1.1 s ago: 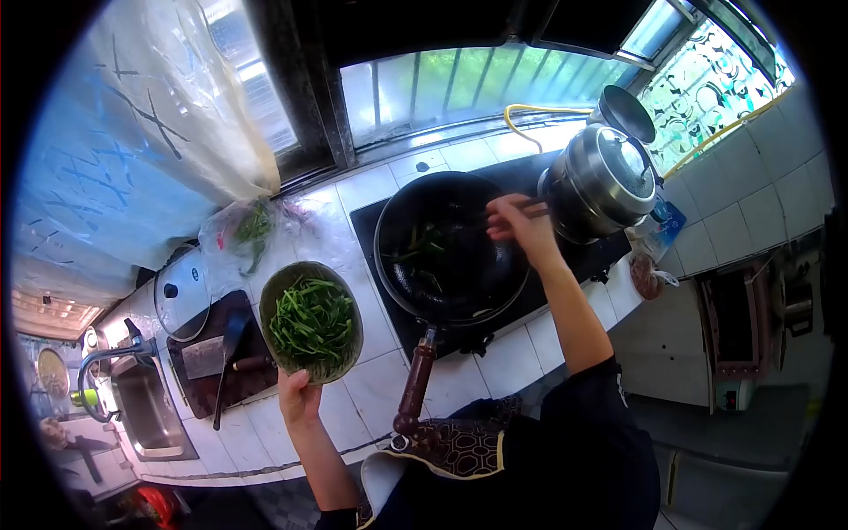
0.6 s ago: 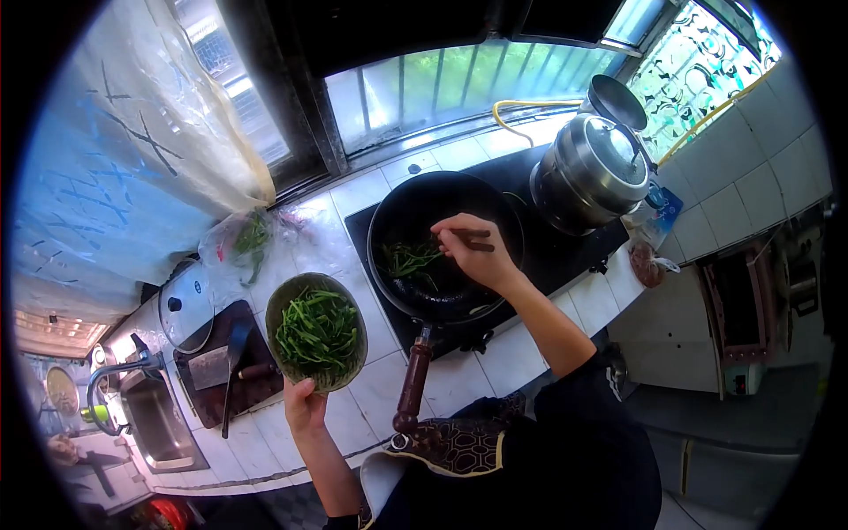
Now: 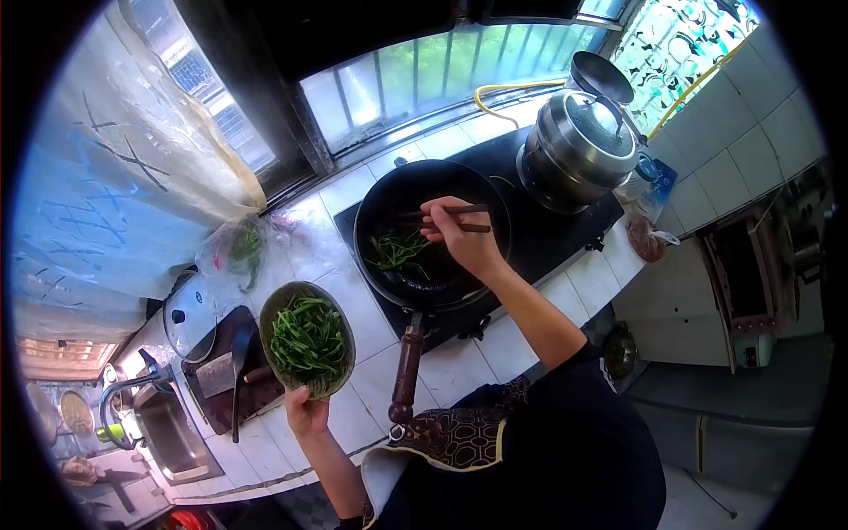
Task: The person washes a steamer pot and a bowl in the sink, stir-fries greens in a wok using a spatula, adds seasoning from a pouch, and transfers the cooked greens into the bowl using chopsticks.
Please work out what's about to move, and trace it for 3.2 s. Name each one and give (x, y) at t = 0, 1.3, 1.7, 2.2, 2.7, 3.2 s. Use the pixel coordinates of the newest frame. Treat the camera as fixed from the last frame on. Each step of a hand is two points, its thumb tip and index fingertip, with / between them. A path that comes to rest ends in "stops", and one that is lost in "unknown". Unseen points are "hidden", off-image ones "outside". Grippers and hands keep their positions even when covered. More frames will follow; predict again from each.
green bowl of cooked greens: (307, 339) (322, 339) (351, 299) (391, 286) (372, 307) (318, 347)
pair of long dark chopsticks: (441, 219) (444, 213) (488, 162) (523, 222) (523, 211) (428, 215)
small clump of stir-fried greens: (396, 249) (387, 239) (411, 178) (367, 283) hidden hidden
left hand: (304, 387)/(294, 351) (317, 387)/(305, 348) (343, 347)/(330, 304) (365, 326)/(365, 282) (341, 356)/(349, 308) (311, 389)/(302, 353)
right hand: (434, 202)/(425, 207) (457, 188)/(449, 195) (567, 141)/(544, 142) (584, 177)/(543, 186) (553, 171)/(530, 181) (416, 197)/(412, 203)

